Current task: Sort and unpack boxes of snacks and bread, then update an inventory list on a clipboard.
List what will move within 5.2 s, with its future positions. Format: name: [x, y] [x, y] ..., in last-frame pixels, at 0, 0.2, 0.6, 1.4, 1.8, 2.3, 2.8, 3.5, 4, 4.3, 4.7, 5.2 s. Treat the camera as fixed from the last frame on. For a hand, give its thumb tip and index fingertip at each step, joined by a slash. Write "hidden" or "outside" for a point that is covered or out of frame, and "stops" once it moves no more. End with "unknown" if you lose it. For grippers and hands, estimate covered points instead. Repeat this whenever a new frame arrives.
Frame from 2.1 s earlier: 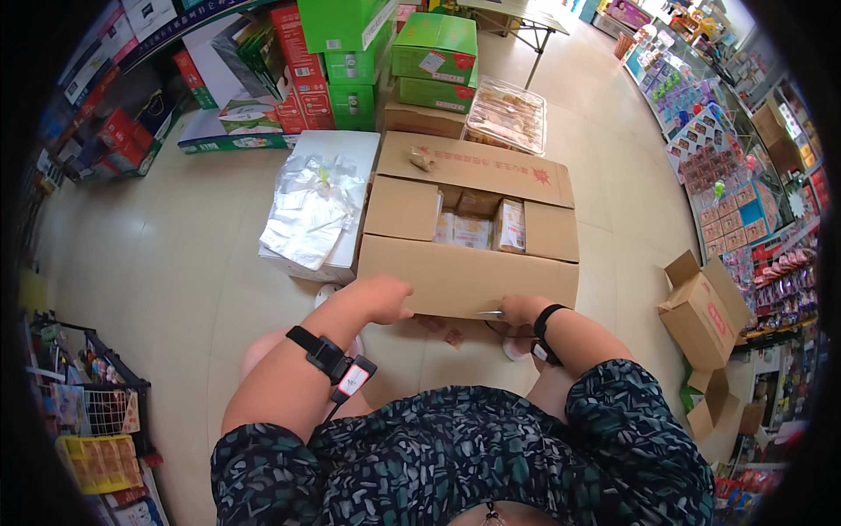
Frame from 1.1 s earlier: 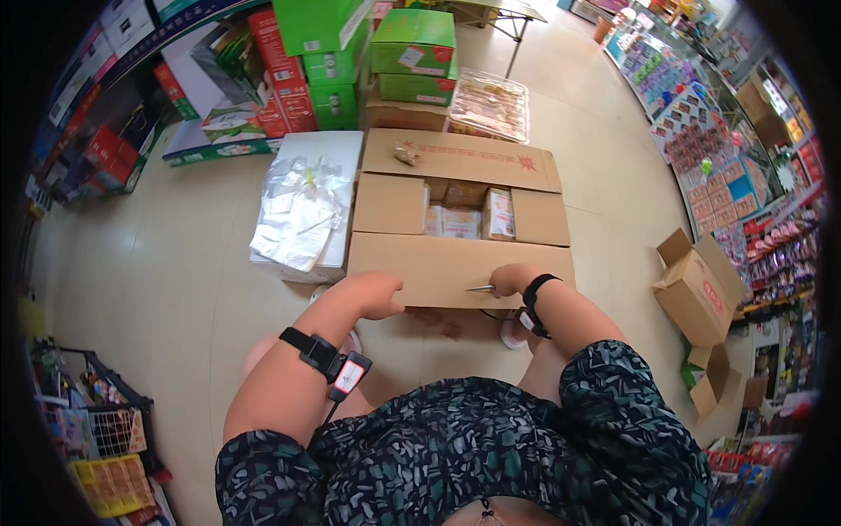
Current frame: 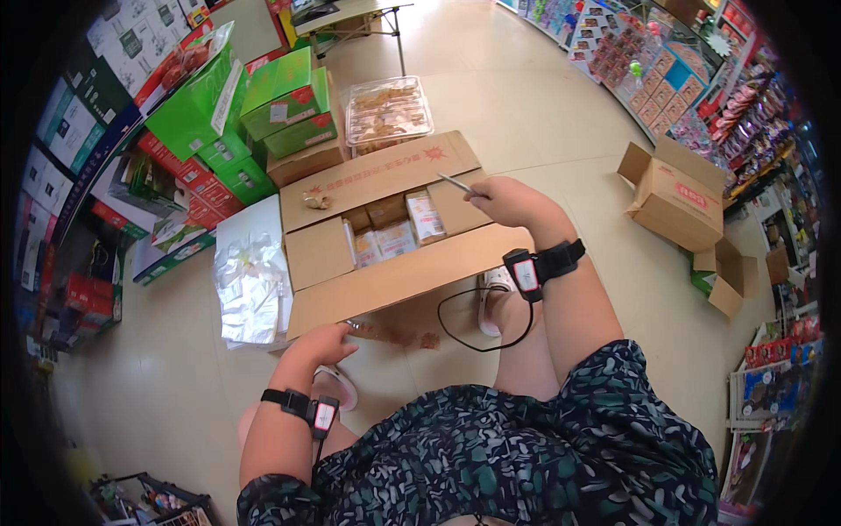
large cardboard box of bread: [394, 239] [394, 239] [394, 239] [386, 239] [388, 238] [396, 234] [387, 231] [393, 237] [405, 269] [404, 270] [405, 260] [395, 252]
black-handled scissors: [465, 188] [464, 187] [464, 197] [467, 201] [473, 197] [481, 195] [494, 198] [499, 194] [489, 190] [485, 193] [487, 203] [486, 211]
left hand: [355, 348]/[349, 332] [356, 346]/[348, 330] [358, 338]/[354, 326] [359, 321]/[359, 311] [359, 322]/[359, 310] [360, 315]/[360, 303] [385, 285]/[376, 263] [386, 289]/[382, 274] [429, 329]/[431, 324] [409, 288]/[408, 288] [355, 243]/[352, 238] [319, 209]/[307, 169]
right hand: [472, 202]/[470, 200] [472, 199]/[473, 201] [473, 209]/[475, 210] [475, 212]/[475, 213] [481, 210]/[482, 212] [489, 207]/[491, 209] [502, 210]/[504, 213] [505, 202]/[503, 206] [497, 203]/[495, 206] [497, 205]/[495, 208] [496, 213]/[492, 215] [494, 220]/[492, 222]

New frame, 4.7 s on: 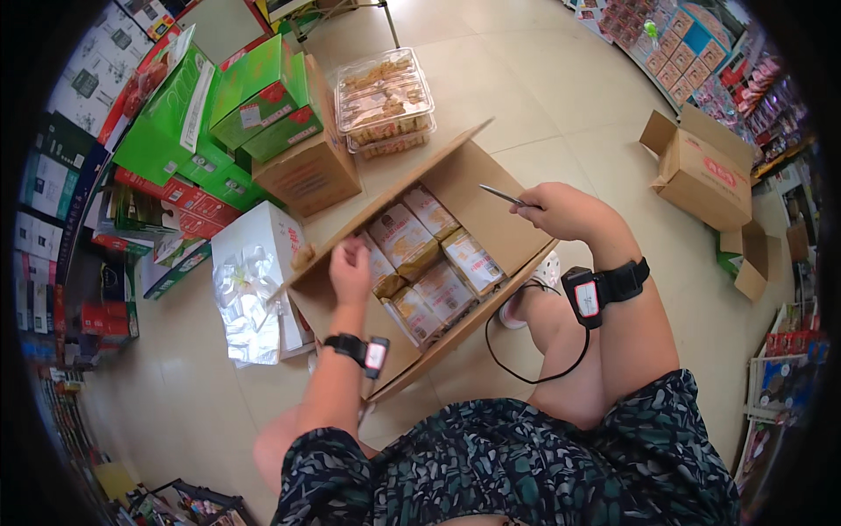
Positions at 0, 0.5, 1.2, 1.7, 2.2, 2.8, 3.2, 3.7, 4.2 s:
large cardboard box of bread: [420, 263] [408, 253] [414, 257] [416, 273] [427, 277] [421, 254] [419, 250] [403, 273] [392, 289]
black-handled scissors: [513, 200] [512, 209] [533, 223] [509, 221] [498, 211] [492, 214] [481, 208] [481, 219] [475, 221]
left hand: [362, 249]/[358, 243] [318, 214]/[297, 172] [344, 214]/[310, 193] [366, 227]/[354, 237] [385, 264]/[378, 273] [371, 239]/[367, 239] [416, 276]/[415, 278] [395, 314]/[377, 319] [304, 361]/[266, 337]
right hand: [525, 212]/[519, 213] [523, 221]/[520, 221] [536, 231]/[532, 233] [510, 229]/[506, 229] [507, 220]/[498, 219] [502, 219]/[497, 220] [492, 216]/[487, 216] [489, 229]/[484, 224] [492, 231]/[487, 228]

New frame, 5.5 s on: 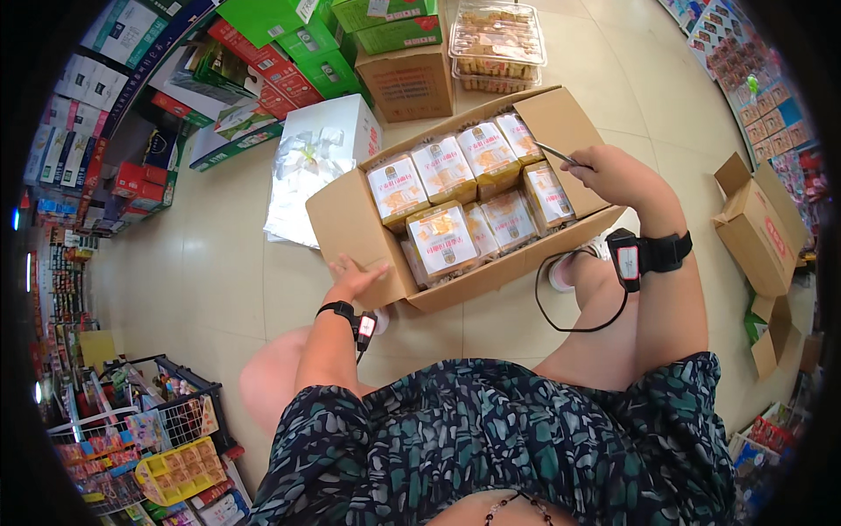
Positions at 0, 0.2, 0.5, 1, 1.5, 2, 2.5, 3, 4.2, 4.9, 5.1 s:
black-handled scissors: [562, 156] [546, 157] [547, 161] [552, 164] [555, 163] [568, 172] [563, 182] [554, 176] [436, 217] [419, 246] [419, 267]
bag of sliced bread: [442, 239] [442, 239] [434, 233] [428, 225] [495, 133] [491, 128] stops
bag of sliced bread: hidden hidden hidden hidden [438, 251] [438, 251] [429, 247] [436, 242] [395, 279] [282, 289] [272, 292]
left hand: [387, 267]/[338, 257] [390, 260]/[350, 248] [455, 273]/[473, 264] [452, 260]/[456, 259] [458, 119]/[458, 122] [437, 207]/[436, 205] [447, 283]/[445, 281] [408, 250]/[409, 251] [407, 271]/[410, 230] [341, 219]/[362, 237] [336, 216]/[358, 238]
right hand: [576, 172]/[571, 170] [564, 172]/[562, 171] [561, 174]/[564, 176] [570, 177]/[570, 179] [573, 178]/[572, 179] [580, 185]/[581, 187] [577, 189]/[581, 196] [569, 187]/[571, 188] [431, 244]/[434, 239] [437, 263]/[418, 241] [424, 282]/[418, 271]

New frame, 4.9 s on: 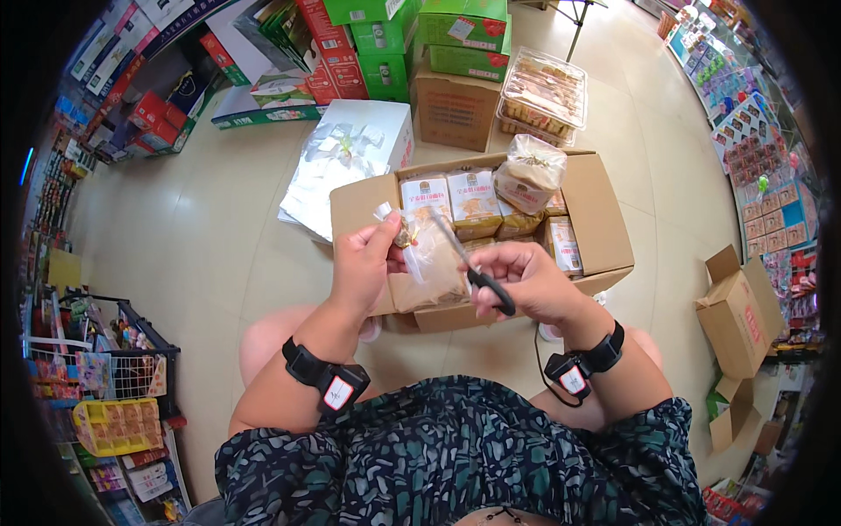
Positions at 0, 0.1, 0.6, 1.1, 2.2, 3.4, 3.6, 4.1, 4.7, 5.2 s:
black-handled scissors: [468, 264] [463, 283] [458, 289] [459, 289] [501, 243] [540, 215] [550, 215] [529, 231] [478, 240] [511, 221]
bag of sliced bread: [426, 262] [418, 262] [419, 270] [428, 273] [316, 174] [311, 168] stops
bag of sliced bread: [478, 247] [478, 247] [478, 247] [478, 247] [478, 247] hidden hidden [469, 240] [459, 295] [468, 248]
left hand: [394, 217]/[408, 241] [390, 213]/[404, 241] [391, 216]/[404, 243] [393, 216]/[408, 240] [276, 135]/[285, 142] [468, 291]/[464, 283] [458, 277]/[453, 279] [447, 212]/[456, 212] [424, 239]/[439, 230] [437, 267]/[432, 246]
right hand: [483, 283]/[465, 260] [469, 298]/[458, 287] [464, 304]/[455, 302] [459, 312]/[453, 292] [498, 278]/[504, 251] [549, 256]/[548, 230] [553, 256]/[556, 232] [518, 270]/[516, 226] [470, 269]/[470, 240] [490, 240]/[497, 214]

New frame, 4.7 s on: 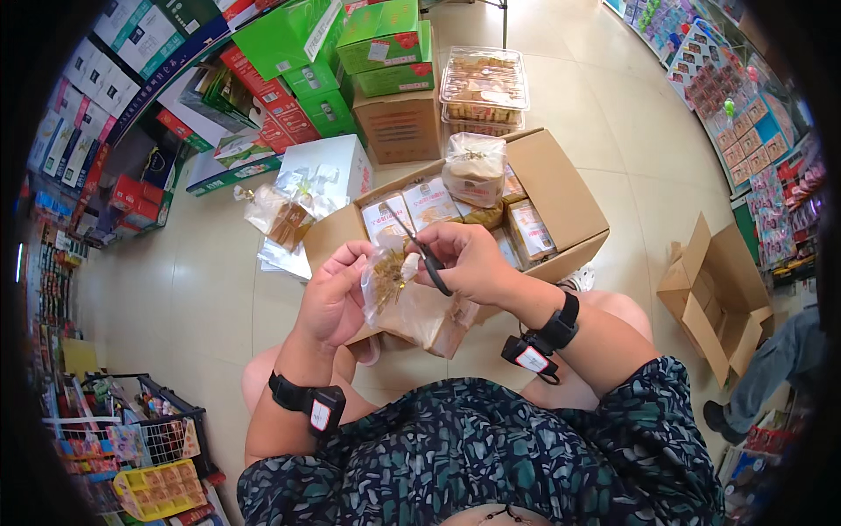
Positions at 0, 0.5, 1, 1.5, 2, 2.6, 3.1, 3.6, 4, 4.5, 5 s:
black-handled scissors: [420, 247] [449, 222] [410, 265] [420, 291] [417, 305] [420, 303] [417, 310] [407, 318] [410, 317] [447, 273] [450, 272]
bag of sliced bread: [418, 302] [419, 256] [420, 316] [395, 271] [390, 283] [391, 281] [393, 278] [392, 273] [388, 272] [366, 264] [298, 178]
left hand: [363, 260]/[376, 249] [393, 282]/[388, 263] [407, 258]/[398, 254] [345, 237]/[373, 239] [341, 244]/[370, 245] [334, 243]/[364, 235] [331, 248]/[361, 234] [327, 248]/[355, 236] [324, 253]/[351, 240] [302, 201]/[326, 203] [258, 157]/[261, 159]
right hand: [418, 277]/[413, 250] [432, 245]/[435, 219] [405, 291]/[402, 267] [424, 315]/[413, 306] [429, 334]/[417, 327] [433, 327]/[420, 326] [429, 338]/[414, 335] [405, 346]/[397, 331] [405, 347]/[402, 328] [447, 312]/[433, 294] [452, 311]/[445, 281]

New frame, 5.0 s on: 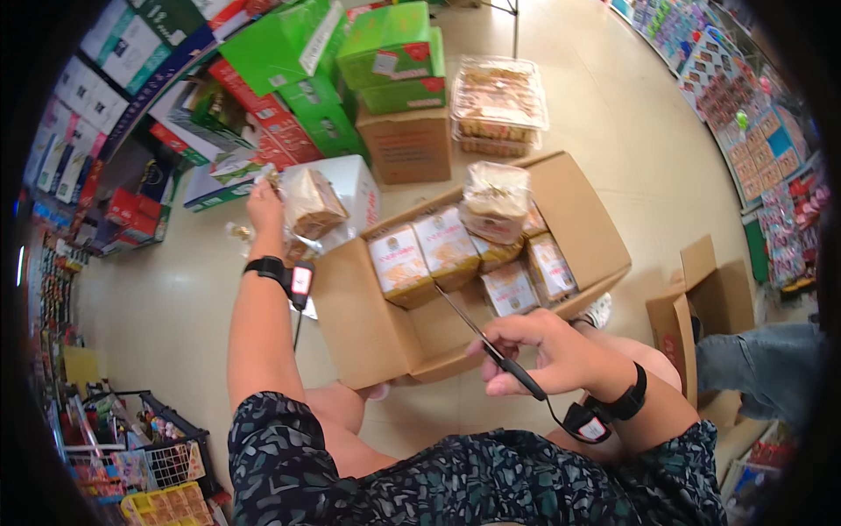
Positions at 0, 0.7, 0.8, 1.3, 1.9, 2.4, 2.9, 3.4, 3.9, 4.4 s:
black-handled scissors: [489, 347] [661, 244] [689, 244] [648, 262] [641, 239] [520, 286] [500, 296] [458, 397] [442, 402] [442, 399]
bag of sliced bread: [310, 201] [332, 189] stops
bag of sliced bread: [510, 289] [514, 289] [524, 288] [516, 287] [501, 285] [569, 411] [521, 450] [387, 433] [348, 435] [354, 439]
left hand: [265, 179]/[269, 181] [510, 322]/[509, 318] [522, 324]/[522, 322] [506, 319]/[507, 315] [447, 242]/[448, 250] [433, 272]/[436, 280] [456, 364]/[457, 323] [352, 323]/[372, 302] [342, 330]/[363, 308] [341, 329]/[362, 307]
right hand: [490, 393]/[482, 354] [666, 272]/[627, 248] [695, 278]/[661, 248] [645, 284]/[629, 256] [635, 251]/[612, 233] [494, 318]/[498, 259] [480, 344]/[474, 295] [466, 440]/[454, 421] [452, 435]/[446, 426] [442, 438]/[432, 413]

